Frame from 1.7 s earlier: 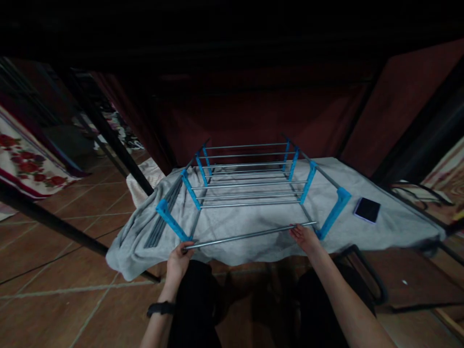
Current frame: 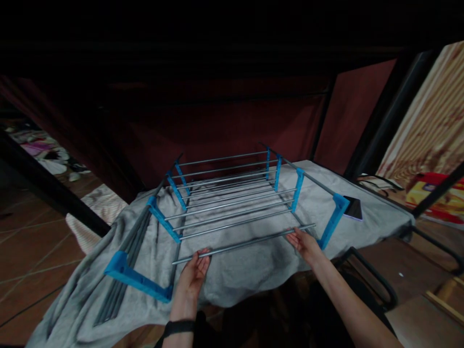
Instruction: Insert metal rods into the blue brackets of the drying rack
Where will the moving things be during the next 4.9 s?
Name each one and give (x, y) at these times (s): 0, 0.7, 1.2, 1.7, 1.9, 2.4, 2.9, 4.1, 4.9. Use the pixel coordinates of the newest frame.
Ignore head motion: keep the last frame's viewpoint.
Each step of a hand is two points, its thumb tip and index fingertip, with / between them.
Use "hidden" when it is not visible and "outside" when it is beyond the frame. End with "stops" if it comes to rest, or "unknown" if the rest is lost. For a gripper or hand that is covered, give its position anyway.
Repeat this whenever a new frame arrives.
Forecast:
silver metal rod: (250, 242) (245, 233) (252, 233) (253, 233) (251, 233) (250, 233) (248, 234) (247, 233) (240, 234)
left hand: (200, 257)/(199, 252) (188, 249)/(188, 247) (184, 249)/(180, 247) (186, 247)/(185, 245) (185, 248)/(184, 244) (190, 247)/(188, 246) (197, 245)/(194, 243) (192, 247)/(191, 244) (177, 251)/(173, 248)
right hand: (293, 231)/(295, 230) (292, 220)/(290, 216) (298, 222)/(297, 218) (300, 222)/(299, 220) (299, 222)/(297, 218) (298, 222)/(298, 220) (297, 222)/(296, 219) (296, 222)/(295, 218) (292, 218)/(292, 214)

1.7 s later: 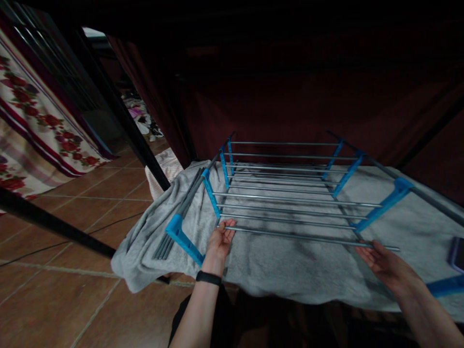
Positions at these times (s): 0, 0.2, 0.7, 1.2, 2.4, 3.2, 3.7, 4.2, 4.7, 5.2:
silver metal rod: (299, 237) (296, 236) (294, 235) (292, 235) (291, 234) (283, 232) (285, 233) (283, 233) (284, 231) (287, 232)
left hand: (225, 224)/(225, 221) (225, 224)/(224, 220) (229, 225)/(227, 223) (236, 226)/(234, 223) (231, 225)/(231, 223) (217, 224)/(214, 220) (219, 227)/(214, 224) (215, 229)/(212, 224) (213, 230)/(213, 226) (222, 228)/(219, 224)
right hand: (369, 248)/(369, 245) (368, 248)/(366, 241) (365, 247)/(368, 244) (363, 247)/(363, 242) (362, 246)/(364, 240) (359, 240)/(361, 235) (362, 236)/(365, 237) (364, 237)/(367, 235) (366, 237)/(367, 234) (366, 235)/(370, 236)

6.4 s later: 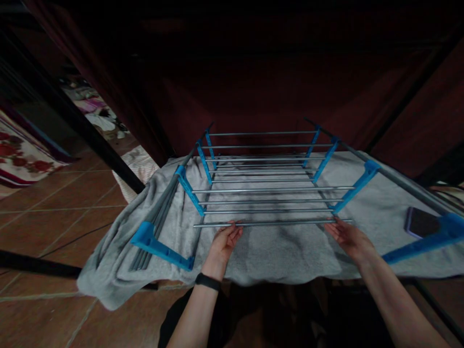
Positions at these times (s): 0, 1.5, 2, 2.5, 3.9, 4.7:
silver metal rod: (273, 222) (267, 220) (257, 213) (233, 188) (257, 216) (273, 225)
left hand: (236, 226)/(233, 223) (232, 214)/(233, 213) (248, 209)/(245, 205) (271, 207)/(266, 200) (216, 228)/(229, 220) (207, 232)/(216, 229)
right hand: (334, 223)/(335, 219) (341, 231)/(344, 226) (332, 231)/(338, 227) (301, 231)/(302, 227) (320, 207)/(323, 205) (341, 225)/(342, 221)

